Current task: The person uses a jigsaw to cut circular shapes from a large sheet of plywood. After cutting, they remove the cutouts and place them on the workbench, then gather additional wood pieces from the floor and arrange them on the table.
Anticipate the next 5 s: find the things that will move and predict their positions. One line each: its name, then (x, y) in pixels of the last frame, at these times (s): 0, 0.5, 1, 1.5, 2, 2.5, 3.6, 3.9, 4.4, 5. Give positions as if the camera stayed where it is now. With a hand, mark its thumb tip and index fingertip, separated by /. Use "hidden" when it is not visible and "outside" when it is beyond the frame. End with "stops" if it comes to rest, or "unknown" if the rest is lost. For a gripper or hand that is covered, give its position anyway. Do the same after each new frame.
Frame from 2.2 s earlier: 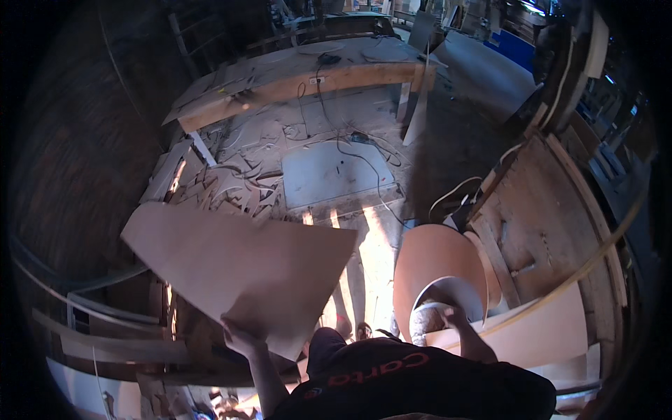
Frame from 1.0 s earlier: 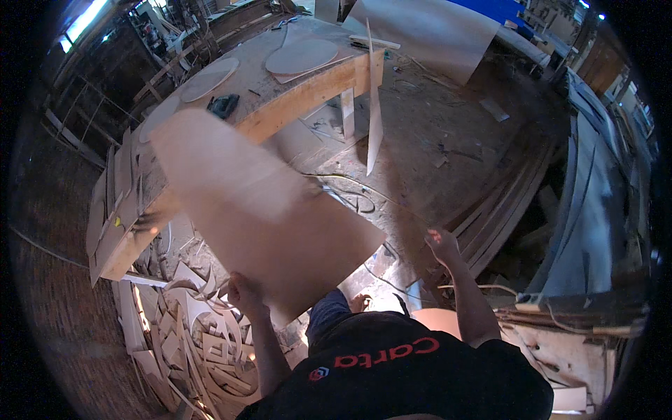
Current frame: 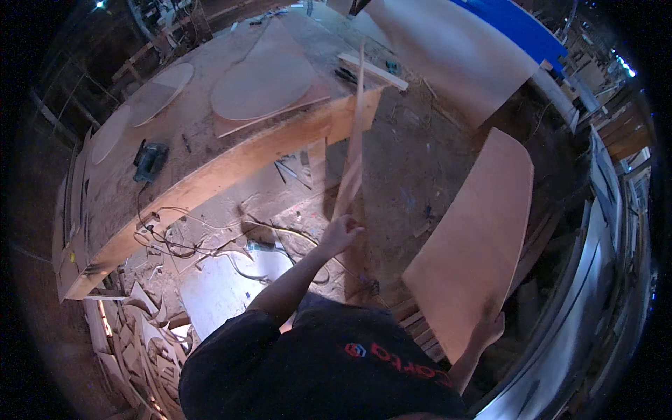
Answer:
tapered plywood offcut with curved edge: (478, 247) (483, 230) (494, 193) (475, 94) (453, 68) (389, 22) (282, 32) (274, 31) stops
blue and white plastic packet: hidden (279, 12) (279, 12) (279, 12) (279, 12) (279, 12) (279, 12) (273, 30) (281, 17) (284, 34)
left hand: (365, 229)/(357, 223) (397, 200)/(389, 201) (439, 128)/(433, 129) (437, 99)/(433, 102) (411, 62)/(407, 65) (370, 50)/(368, 53) (336, 49)/(337, 52) (343, 49)/(344, 51) (343, 50)/(345, 53) (394, 72)/(397, 76)
right hand: (489, 301)/(493, 304) (500, 248)/(504, 259) (510, 178)/(512, 188) (465, 91)/(468, 98) (454, 72)/(459, 81) (408, 24)/(412, 29) (273, 37)/(272, 42) (267, 35)/(264, 34) (276, 21)/(273, 21) (278, 38)/(273, 38)

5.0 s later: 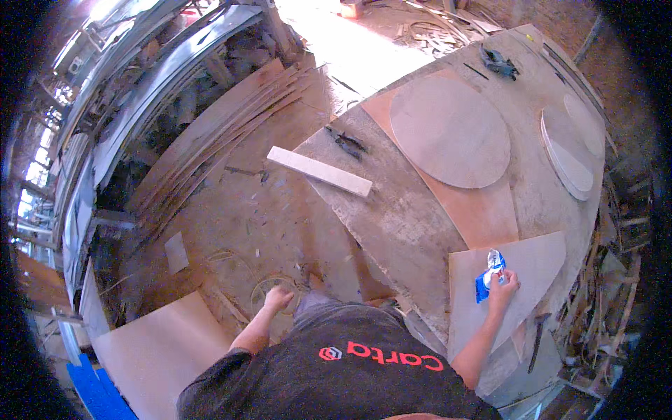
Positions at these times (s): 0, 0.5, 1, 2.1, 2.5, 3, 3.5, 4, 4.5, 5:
black pen: (476, 71) (476, 71) (476, 71) (476, 71) (476, 71) (476, 71) (476, 71) (477, 74) (406, 122) (379, 166)
left hand: (294, 297)/(289, 298) (244, 275)/(241, 276) (227, 265)/(226, 264) (248, 109)/(246, 114) (279, 90)/(277, 92) (345, 43)/(345, 45) (381, 49)/(379, 49) (430, 46)/(429, 47) (468, 75)/(474, 78) (469, 114)/(482, 123)
right hand: (496, 277)/(503, 275) (353, 209)/(359, 209) (262, 122)/(261, 121) (314, 69)/(317, 71) (349, 56)/(353, 58) (388, 63)/(391, 66) (474, 88)/(483, 97) (468, 91)/(470, 99) (399, 142)/(387, 145) (377, 174)/(368, 180)

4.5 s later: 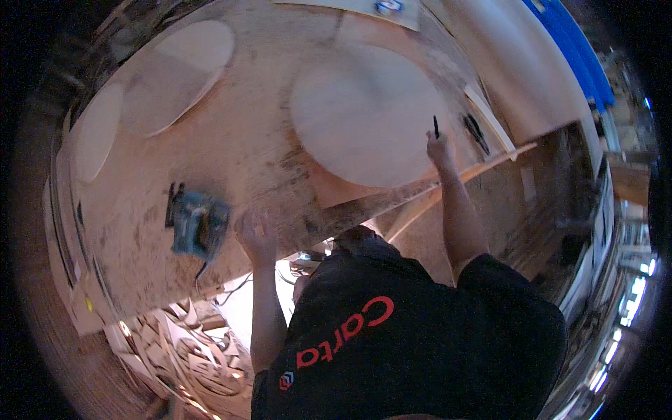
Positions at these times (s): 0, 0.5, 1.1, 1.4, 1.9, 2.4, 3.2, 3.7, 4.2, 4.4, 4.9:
black pen: (436, 128) (448, 117) (443, 110) (444, 110) (446, 108) (449, 107) (447, 105) (443, 107) (445, 111) (445, 113) (442, 116)
left hand: (264, 217)/(252, 211) (296, 158)/(282, 142) (288, 150)/(271, 140) (289, 152)/(273, 137) (285, 151)/(282, 145) (291, 148)/(289, 136) (297, 139)/(286, 138) (296, 152)/(286, 151) (292, 156)/(280, 149) (293, 156)/(264, 140) (285, 171)/(272, 159)
right hand: (427, 131)/(431, 139) (435, 127)/(439, 129) (428, 121)/(432, 122) (429, 119)/(433, 120) (434, 119)/(442, 106) (438, 114)/(440, 112) (439, 113)/(440, 110) (437, 119)/(439, 116) (436, 123)/(438, 120) (434, 124)/(437, 122) (430, 126)/(435, 123)

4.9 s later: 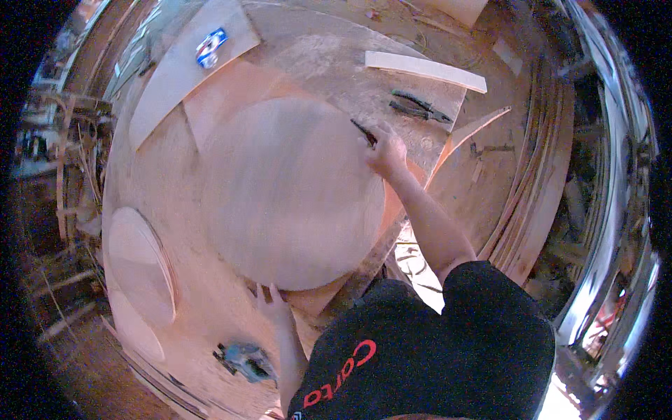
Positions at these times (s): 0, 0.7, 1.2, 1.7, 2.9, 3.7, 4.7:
black pen: (364, 132) (374, 136) (355, 108) (284, 290) (353, 137) (378, 153) (388, 148)
large round plywood disc: (292, 193) (296, 191) (288, 201) (267, 241) (285, 200) (297, 190) (294, 191)
left hand: (272, 286)/(257, 281) (278, 290)/(261, 283) (302, 279)/(272, 287) (314, 276)/(279, 290) (282, 273)/(273, 274) (272, 294)/(260, 291) (276, 288)/(264, 287)
right hand: (364, 140)/(367, 130) (368, 143)/(366, 128) (349, 123)/(352, 118) (281, 293)/(273, 288) (343, 144)/(341, 128) (370, 156)/(373, 139) (374, 147)/(377, 131)

